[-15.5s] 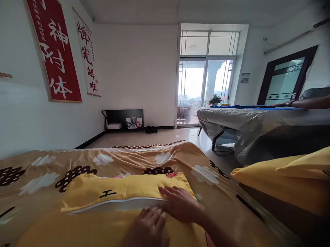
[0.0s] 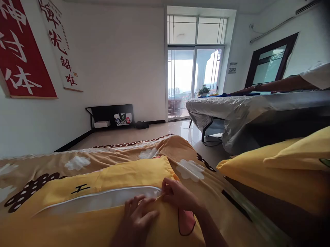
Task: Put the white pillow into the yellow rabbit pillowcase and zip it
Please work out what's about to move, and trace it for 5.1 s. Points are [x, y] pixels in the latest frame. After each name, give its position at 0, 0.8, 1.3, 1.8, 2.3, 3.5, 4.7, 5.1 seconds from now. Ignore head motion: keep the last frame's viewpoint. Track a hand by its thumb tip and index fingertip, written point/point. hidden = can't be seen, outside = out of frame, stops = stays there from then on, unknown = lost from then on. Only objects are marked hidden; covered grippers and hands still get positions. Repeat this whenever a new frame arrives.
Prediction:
yellow rabbit pillowcase with white pillow: [106, 208] [108, 207] [109, 203] [106, 202] [107, 201] [107, 203] [110, 205] [112, 206]
left hand: [149, 217]/[157, 213] [150, 209]/[159, 206] [162, 213]/[161, 206] [161, 210]/[163, 205] [163, 188]/[164, 192] [163, 184]/[162, 184] [135, 186]/[136, 188] [121, 193]/[121, 195]
right hand: [166, 201]/[164, 194] [175, 209]/[163, 208] [167, 181]/[171, 188] [165, 192]/[166, 195] [168, 187]/[167, 192] [170, 190]/[165, 189] [147, 190]/[145, 197] [145, 197]/[147, 205]

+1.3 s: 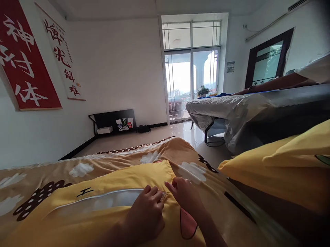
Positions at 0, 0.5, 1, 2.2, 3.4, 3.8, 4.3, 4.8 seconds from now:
yellow rabbit pillowcase with white pillow: [109, 209] [107, 207] [108, 206] [108, 208] [111, 210] [113, 211] [96, 229] [92, 223]
left hand: [162, 217]/[161, 209] [161, 214]/[163, 209] [162, 192]/[164, 195] [162, 188]/[162, 188] [135, 190]/[136, 193] [121, 198]/[121, 200] [90, 205]/[93, 207] [61, 217]/[65, 217]
right hand: [166, 184]/[170, 191] [165, 196]/[167, 198] [168, 190]/[167, 195] [169, 193]/[164, 192] [146, 194]/[145, 201] [145, 202]/[147, 209] [129, 209]/[126, 209] [104, 221]/[99, 223]

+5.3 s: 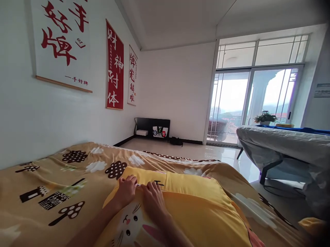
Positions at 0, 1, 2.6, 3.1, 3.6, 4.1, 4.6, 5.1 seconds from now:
yellow rabbit pillowcase with white pillow: [170, 211] [168, 221] [172, 218] [173, 209] [170, 207] [171, 205] [172, 206] [170, 209]
left hand: [134, 184]/[137, 187] [132, 188]/[132, 191] [137, 187]/[138, 184] [139, 183]/[135, 185] [134, 190]/[133, 194] [135, 188]/[130, 195] [131, 196]/[130, 197] [130, 181]/[131, 181]
right hand: [146, 195]/[141, 187] [135, 195]/[133, 197] [228, 212]/[231, 215] [186, 200]/[179, 192] [145, 198]/[140, 195] [142, 202]/[136, 198] [138, 209]/[133, 204] [168, 193]/[166, 195]

